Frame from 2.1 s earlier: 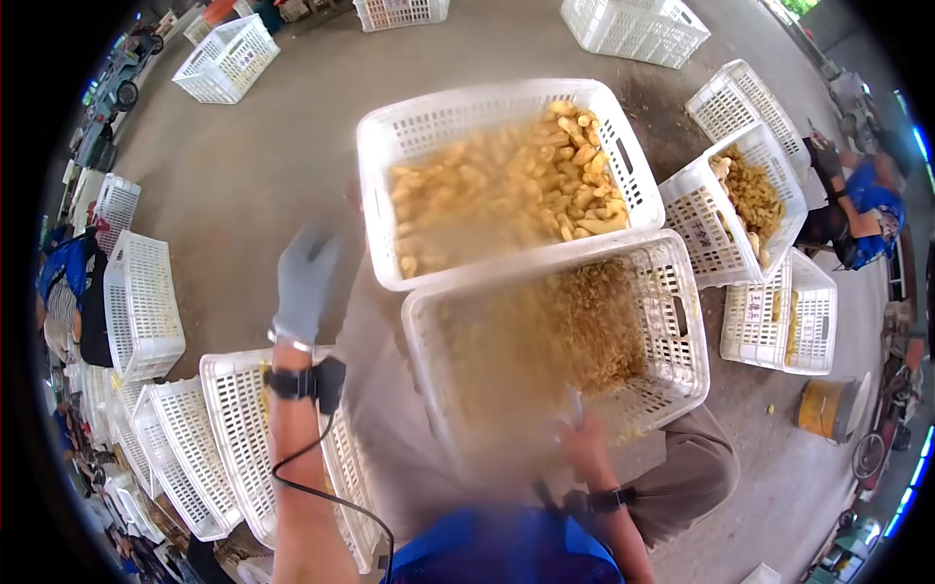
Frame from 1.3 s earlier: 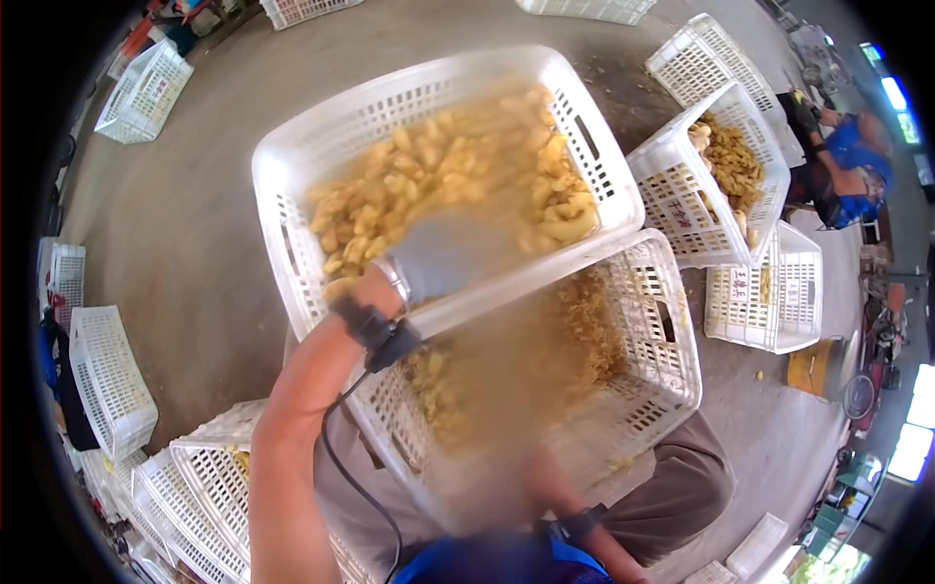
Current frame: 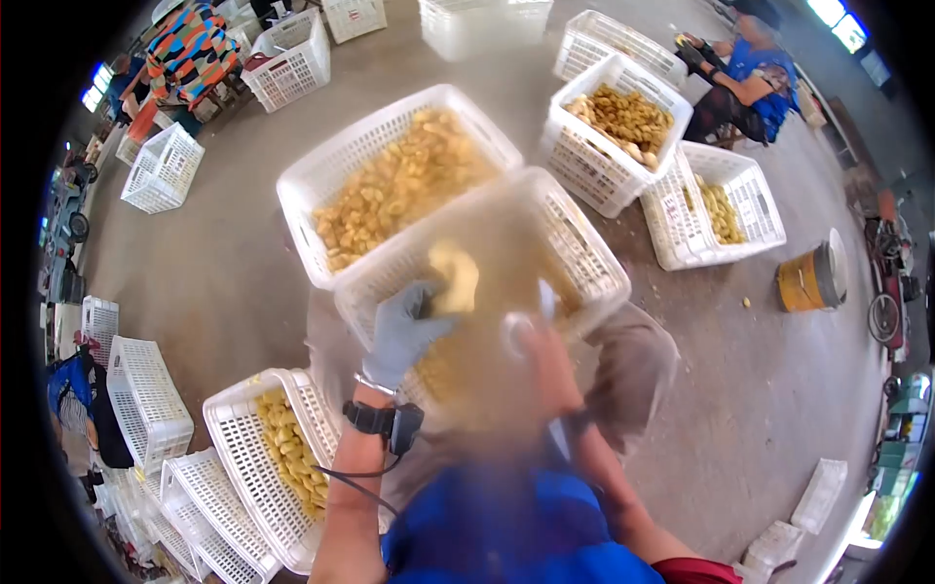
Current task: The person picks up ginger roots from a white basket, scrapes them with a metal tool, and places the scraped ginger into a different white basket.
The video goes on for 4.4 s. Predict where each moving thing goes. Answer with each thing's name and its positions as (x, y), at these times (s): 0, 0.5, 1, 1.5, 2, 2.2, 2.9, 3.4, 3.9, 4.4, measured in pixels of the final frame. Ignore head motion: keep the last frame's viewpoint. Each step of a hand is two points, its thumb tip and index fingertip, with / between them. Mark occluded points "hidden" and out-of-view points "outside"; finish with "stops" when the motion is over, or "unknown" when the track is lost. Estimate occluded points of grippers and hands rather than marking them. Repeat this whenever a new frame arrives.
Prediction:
ginger root: (454, 277) (532, 357) (508, 373) (494, 394) (471, 402) (479, 410) (470, 419) (463, 413) (472, 409) (476, 420)
metal scraper with ring and blade: (530, 321) (550, 401) (525, 410) (528, 417) (551, 385) (543, 380) (517, 398) (495, 394) (532, 368) (520, 382)
left hand: (454, 324)/(443, 293) (521, 414)/(516, 379) (480, 424)/(478, 380) (500, 425)/(481, 379) (480, 437)/(481, 402) (486, 446)/(488, 416) (472, 437)/(460, 416) (456, 427)/(449, 413) (463, 431)/(455, 410) (469, 428)/(464, 410)
right hand: (510, 356)/(510, 334) (549, 407)/(538, 399) (511, 416)/(508, 400) (512, 439)/(508, 423) (533, 398)/(533, 387) (524, 390)/(531, 386) (501, 410)/(507, 403) (490, 397)/(499, 390) (511, 383)/(519, 376) (506, 396)/(510, 385)

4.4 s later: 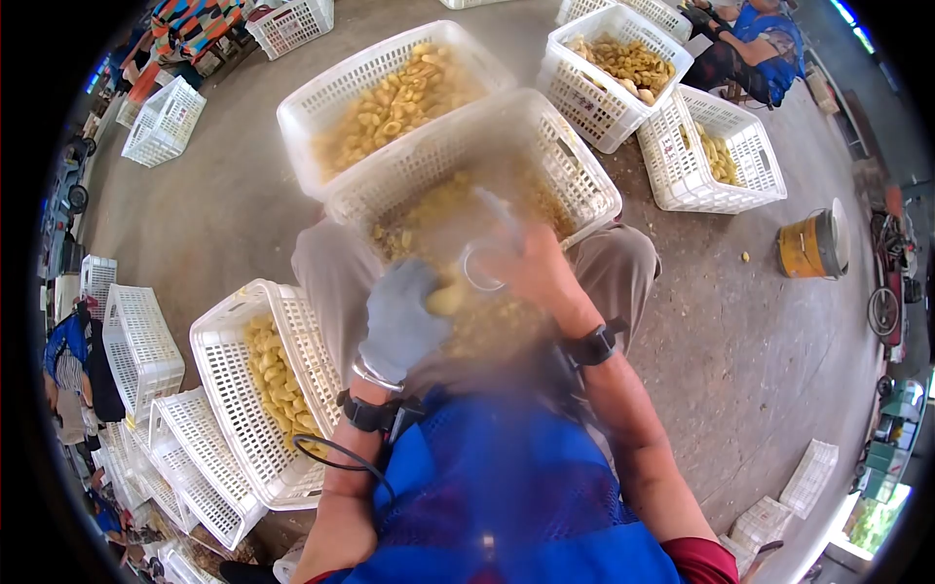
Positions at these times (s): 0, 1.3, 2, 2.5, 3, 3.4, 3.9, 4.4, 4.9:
ginger root: (449, 296) (441, 296) (416, 280) (452, 290) (477, 314) (445, 290) (445, 287) (444, 281) (442, 293)
metal scraper with ring and blade: (494, 247) (484, 271) (522, 250) (500, 264) (528, 264) (523, 246) (549, 228) (525, 219) (509, 225)
left hand: (441, 306)/(436, 284) (440, 317)/(435, 293) (440, 302)/(452, 273) (470, 306)/(445, 272) (474, 312)/(485, 290) (451, 300)/(442, 267) (431, 310)/(425, 277) stops
right hand: (478, 258)/(485, 252) (473, 276)/(478, 269) (506, 259)/(510, 257) (486, 274)/(491, 271) (510, 266)/(503, 269) (496, 255)/(500, 257) (524, 234)/(537, 235) (512, 227)/(516, 229) (489, 241)/(499, 237)

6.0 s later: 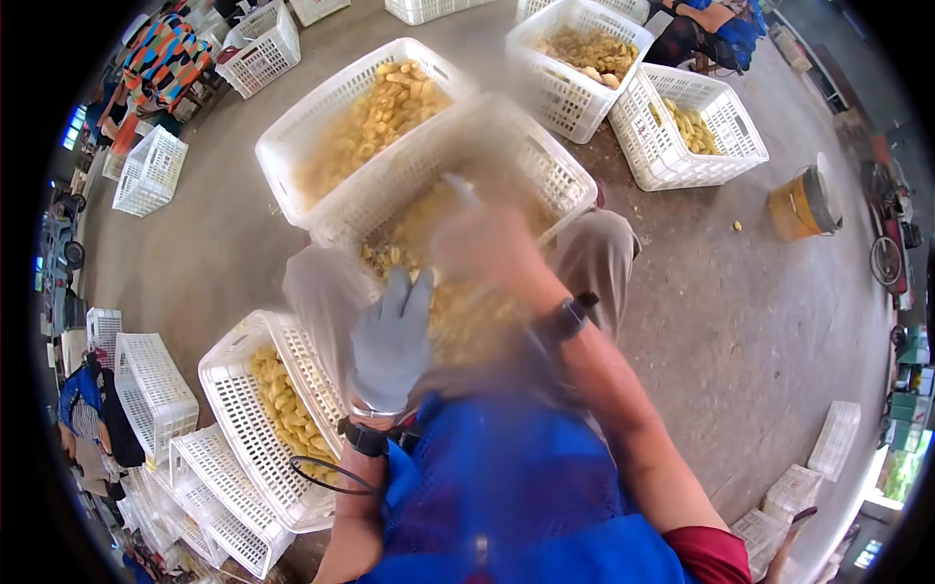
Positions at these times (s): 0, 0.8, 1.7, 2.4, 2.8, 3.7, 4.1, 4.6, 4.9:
ginger root: (427, 273) (436, 303) (453, 315) (446, 303) (451, 314) (448, 306) (446, 314) (449, 307) (447, 304)
metal scraper with ring and blade: (460, 201) (474, 260) (483, 246) (470, 275) (465, 274) (491, 249) (478, 263) (470, 265) (483, 264)
left hand: (416, 315)/(422, 275) (442, 304)/(444, 265) (454, 361)/(460, 357) (451, 337)/(446, 280) (456, 348)/(456, 296) (451, 338)/(451, 287) (453, 339)/(449, 287) (449, 337)/(471, 321) (456, 334)/(459, 302)
right hand: (456, 230)/(461, 226) (457, 280)/(461, 275) (466, 259)/(471, 248) (465, 274)/(475, 264) (463, 283)/(474, 274) (471, 254)/(481, 256) (462, 270)/(467, 270) (469, 264)/(473, 249) (474, 261)/(483, 249)

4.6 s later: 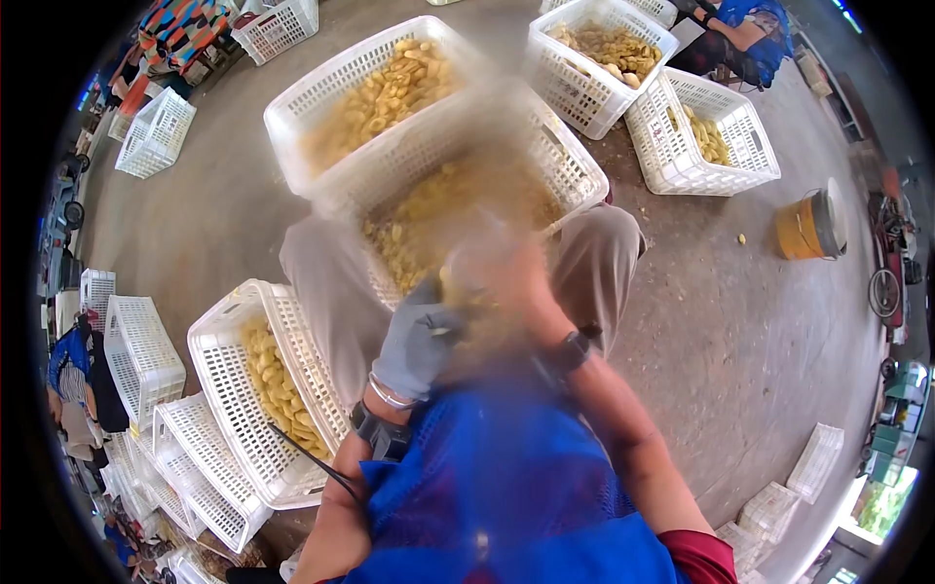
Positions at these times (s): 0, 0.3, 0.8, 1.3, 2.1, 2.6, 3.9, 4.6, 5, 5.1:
ginger root: (451, 291) (451, 287) (455, 296) (451, 302) (448, 308) (441, 310) (431, 304) (424, 300) (432, 292) (436, 294)
metal scraper with ring and blade: (476, 250) (490, 249) (492, 234) (489, 249) (496, 243) (487, 265) (465, 270) (511, 227) (474, 256) (470, 262)
left hand: (449, 322)/(473, 306) (457, 319)/(462, 287) (457, 324)/(467, 300) (451, 312)/(448, 276) (447, 320)/(443, 286) (450, 320)/(454, 276) (443, 318)/(439, 258) (421, 317)/(423, 269) (441, 319)/(447, 276) (450, 309)/(457, 272)
right hand: (476, 249)/(481, 233) (482, 245)/(491, 234) (480, 232)/(495, 226) (470, 252)/(477, 256) (479, 246)/(489, 247) (472, 269)/(484, 253) (459, 281)/(460, 264) (497, 244)/(504, 236) (474, 264)/(481, 254) (474, 270)/(479, 258)

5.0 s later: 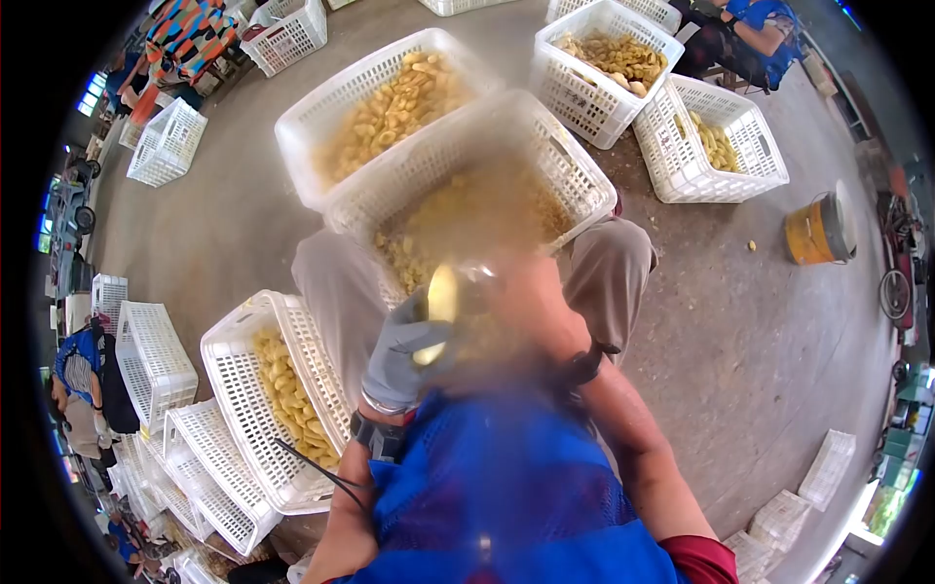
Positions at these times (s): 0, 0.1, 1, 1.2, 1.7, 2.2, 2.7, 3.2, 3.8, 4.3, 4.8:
ginger root: (440, 307) (444, 309) (436, 313) (436, 308) (447, 309) (455, 314) (462, 314) (461, 318) (471, 351) (468, 311) (459, 307)
metal scraper with ring and blade: (481, 272) (477, 277) (499, 267) (513, 245) (491, 292) (510, 256) (482, 288) (495, 297) (494, 290) (506, 258) (492, 271)
left hand: (449, 333)/(454, 291) (457, 324)/(464, 287) (441, 335)/(448, 295) (433, 313)/(454, 299) (458, 333)/(464, 310) (453, 332)/(469, 328) (475, 331)/(485, 324) (457, 316)/(484, 324) (474, 357)/(483, 329) (487, 335)/(482, 322) (478, 332)/(470, 328)
right hand: (481, 279)/(488, 269) (481, 285)/(486, 273) (503, 264)/(504, 256) (499, 256)/(508, 252) (479, 288)/(484, 279) (496, 267)/(502, 264) (483, 282)/(484, 257) (488, 302)/(492, 290) (484, 290)/(480, 301) (493, 261)/(494, 261) (483, 272)/(490, 268)

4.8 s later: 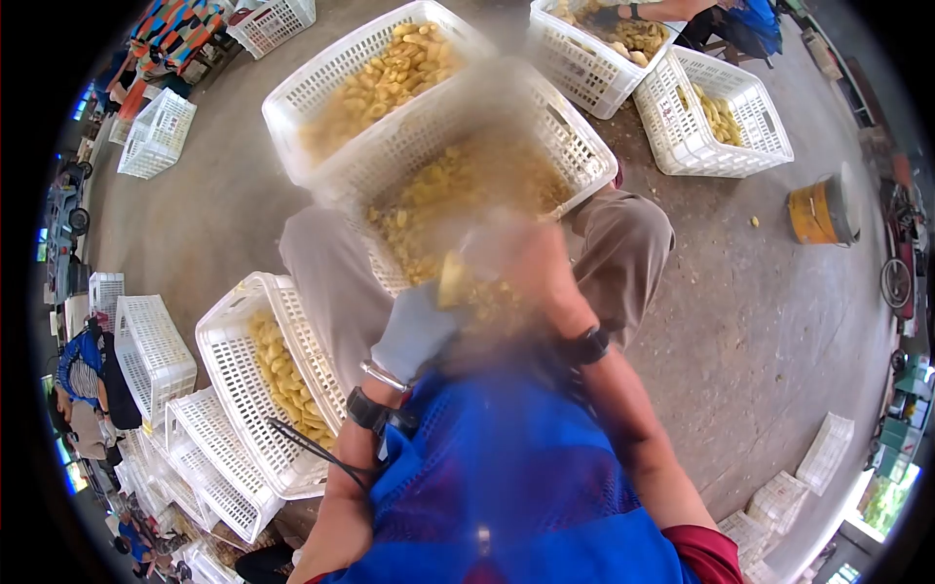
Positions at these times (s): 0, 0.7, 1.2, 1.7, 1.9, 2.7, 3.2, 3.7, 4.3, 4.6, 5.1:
ginger root: (451, 280) (454, 277) (454, 286) (453, 302) (453, 305) (441, 285) (445, 293) (428, 277) (444, 284) (450, 285) (446, 264)
metal scraper with ring and blade: (486, 241) (529, 229) (511, 249) (477, 278) (474, 282) (529, 225) (469, 255) (486, 288) (494, 282) (496, 284) (483, 271)
left hand: (472, 307)/(464, 302) (471, 318)/(471, 273) (475, 314)/(475, 288) (470, 315)/(468, 287) (465, 317)/(461, 289) (437, 310)/(439, 283) (450, 304)/(447, 278) (432, 286)/(428, 263) (439, 299)/(448, 271) (439, 289)/(448, 270) (439, 267)/(443, 248)
right hand: (476, 243)/(483, 238) (514, 227)/(525, 234) (491, 248)/(500, 240) (471, 279)/(471, 265) (467, 285)/(471, 275) (508, 230)/(512, 219) (474, 237)/(482, 216) (481, 289)/(488, 285) (506, 289)/(506, 284) (504, 305)/(504, 297) (479, 319)/(480, 315)

